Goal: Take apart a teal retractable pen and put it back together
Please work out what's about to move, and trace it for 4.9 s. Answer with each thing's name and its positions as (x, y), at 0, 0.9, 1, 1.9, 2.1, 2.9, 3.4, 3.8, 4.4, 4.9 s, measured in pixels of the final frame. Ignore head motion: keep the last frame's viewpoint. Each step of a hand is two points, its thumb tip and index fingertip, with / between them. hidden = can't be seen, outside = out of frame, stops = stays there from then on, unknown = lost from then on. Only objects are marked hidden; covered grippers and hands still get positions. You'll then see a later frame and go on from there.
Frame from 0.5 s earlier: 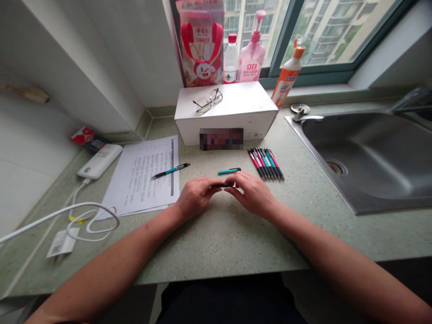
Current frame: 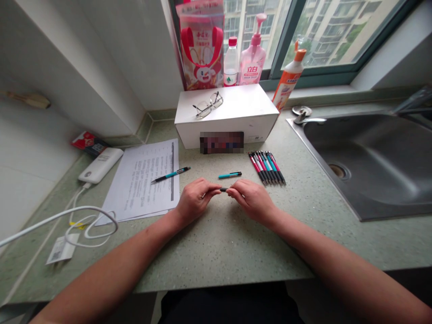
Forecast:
left hand: (220, 193)/(222, 188) (219, 191)/(220, 188) (218, 190)/(220, 187) (211, 188)/(212, 188) (212, 187)/(213, 188) (220, 193)/(222, 190) stops
right hand: (227, 190)/(231, 197) (227, 190)/(228, 192) (226, 192)/(226, 185) (230, 196)/(227, 194) (229, 199)/(226, 195) (227, 190)/(225, 191) (225, 193)/(225, 188) (225, 194)/(225, 186) (228, 192)/(227, 190) (227, 195)/(227, 192)

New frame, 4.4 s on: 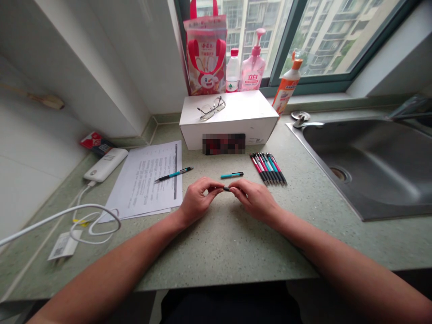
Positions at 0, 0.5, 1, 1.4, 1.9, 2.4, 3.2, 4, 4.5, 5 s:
black pen grip section: (227, 189) (226, 189) (230, 199) stops
left hand: (222, 190)/(224, 188) (222, 190)/(223, 189) (224, 197)/(224, 194) (222, 188)/(221, 190) (220, 189)/(219, 191) (220, 190)/(219, 192) (225, 188)/(223, 188) (220, 179)/(218, 180) (214, 178)/(217, 176) (217, 180)/(219, 178)
right hand: (230, 191)/(229, 189) (229, 194)/(229, 190) (235, 190)/(235, 190) (239, 191)/(240, 192) (239, 189)/(239, 191) (237, 190)/(237, 191) (227, 187)/(227, 187) (230, 177)/(227, 170) (231, 179)/(231, 179) (229, 183)/(227, 181)

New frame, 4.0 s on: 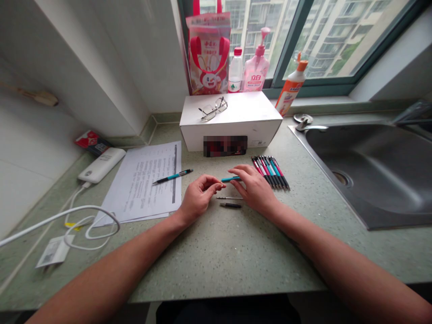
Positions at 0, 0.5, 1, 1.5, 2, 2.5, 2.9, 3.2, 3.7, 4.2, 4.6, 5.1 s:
teal pen (barrel with clip): (232, 179) (229, 182) (228, 185) (229, 184) (243, 171) (242, 172) (244, 173) (243, 174) (244, 172) (240, 176) (229, 184) (228, 188)
black pen grip section: (231, 205) (231, 205) (231, 205) (231, 205) (231, 205) (231, 205) (231, 205) (233, 206) (210, 174) (214, 178) (220, 184) (219, 188)
thin white ink refill: (229, 198) (229, 198) (229, 198) (229, 198) (230, 190) (223, 175) (232, 165) (229, 169) (229, 172) (227, 177) hidden hidden
left hand: (221, 184)/(219, 184) (215, 182)/(218, 179) (218, 184)/(220, 182) (222, 189)/(219, 182) (216, 188)/(216, 190) (206, 178)/(206, 179) (219, 188)/(214, 172) (230, 208)/(229, 204) (206, 178)/(205, 174) (209, 180)/(210, 178) (217, 186)/(219, 186) (220, 190)/(221, 188)
right hand: (231, 180)/(228, 173) (232, 183)/(232, 182) (230, 187)/(228, 185) (232, 188)/(228, 185) (246, 175)/(241, 171) (249, 173)/(241, 170) (245, 178)/(240, 171) (244, 177)/(239, 172) (247, 176)/(240, 172) (244, 179)/(237, 175) (234, 187)/(227, 184) (234, 190)/(227, 187)

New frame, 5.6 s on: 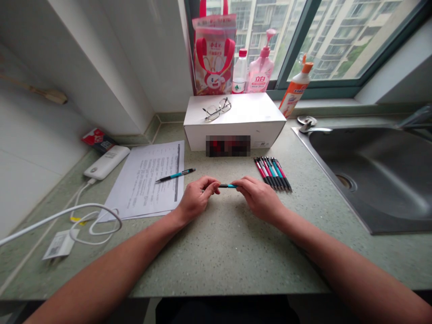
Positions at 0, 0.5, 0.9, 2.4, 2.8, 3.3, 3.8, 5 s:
teal pen (barrel with clip): (231, 186) (231, 187) (230, 185) (238, 183) (256, 182) (285, 169) stops
teal pen (barrel with clip): (177, 175) (177, 175) (177, 175) (177, 175) (177, 175) (177, 175) (176, 176) (227, 182)
black pen grip section: (222, 186) (223, 187) (222, 184) (224, 192) (257, 200) (289, 185) stops
black pen grip section: (163, 180) (163, 180) (163, 180) (163, 180) (163, 180) (163, 180) (158, 182) (218, 183)
left hand: (220, 185)/(220, 184) (220, 186)/(219, 185) (220, 187)/(220, 184) (226, 196)/(229, 191) (226, 196)/(228, 188) (221, 189)/(222, 186) (188, 176)/(191, 165) (218, 185)/(218, 186)
right hand: (237, 188)/(231, 186) (237, 188)/(231, 186) (237, 188)/(231, 185) (245, 177)/(244, 159) (257, 165)/(252, 156) (285, 159)/(284, 155) (285, 161)/(285, 154) (239, 179)/(236, 186)

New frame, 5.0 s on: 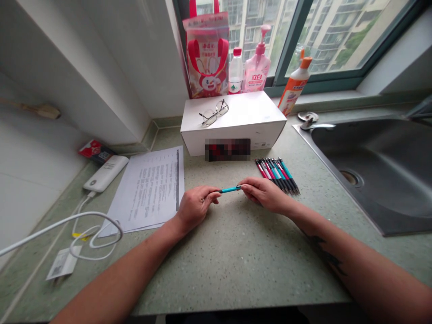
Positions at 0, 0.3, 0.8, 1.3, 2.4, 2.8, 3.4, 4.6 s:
teal pen (barrel with clip): (229, 190) (231, 193) (231, 196) (238, 197) (253, 176) (238, 196) (242, 191) (242, 191)
black pen grip section: (219, 192) (221, 193) (225, 196) (225, 200) (211, 186) (213, 192) (210, 189) hidden
thin white ink refill: hidden hidden hidden hidden (223, 177) (227, 189) (226, 183) (244, 209)
left hand: (220, 193)/(220, 193) (223, 196)/(224, 193) (226, 198)/(226, 196) (225, 198)/(226, 197) (211, 186)/(212, 185) (216, 191)/(215, 190) (213, 188)/(213, 187) (213, 193)/(221, 188)
right hand: (241, 186)/(239, 192) (236, 192)/(229, 192) (232, 198)/(231, 199) (232, 199)/(230, 192) (250, 177)/(247, 174) (239, 196)/(237, 195) (237, 190)/(233, 183) (251, 202)/(248, 198)

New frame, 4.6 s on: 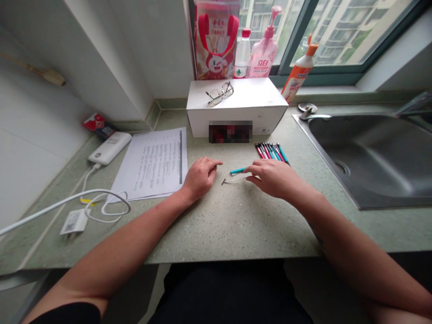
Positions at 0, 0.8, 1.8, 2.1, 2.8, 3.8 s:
black pen grip section: hidden (249, 199) (238, 210) (237, 209) (243, 204) (246, 204)
left hand: (214, 168)/(222, 165) (245, 201)/(242, 197) (233, 212)/(235, 217) (234, 212)/(234, 217) (234, 209)/(237, 212) (231, 208)/(238, 202)
right hand: (249, 178)/(246, 175) (256, 196)/(258, 211) (246, 212)/(241, 207) (243, 207)/(242, 215) (243, 207)/(240, 207) (245, 208)/(241, 205)

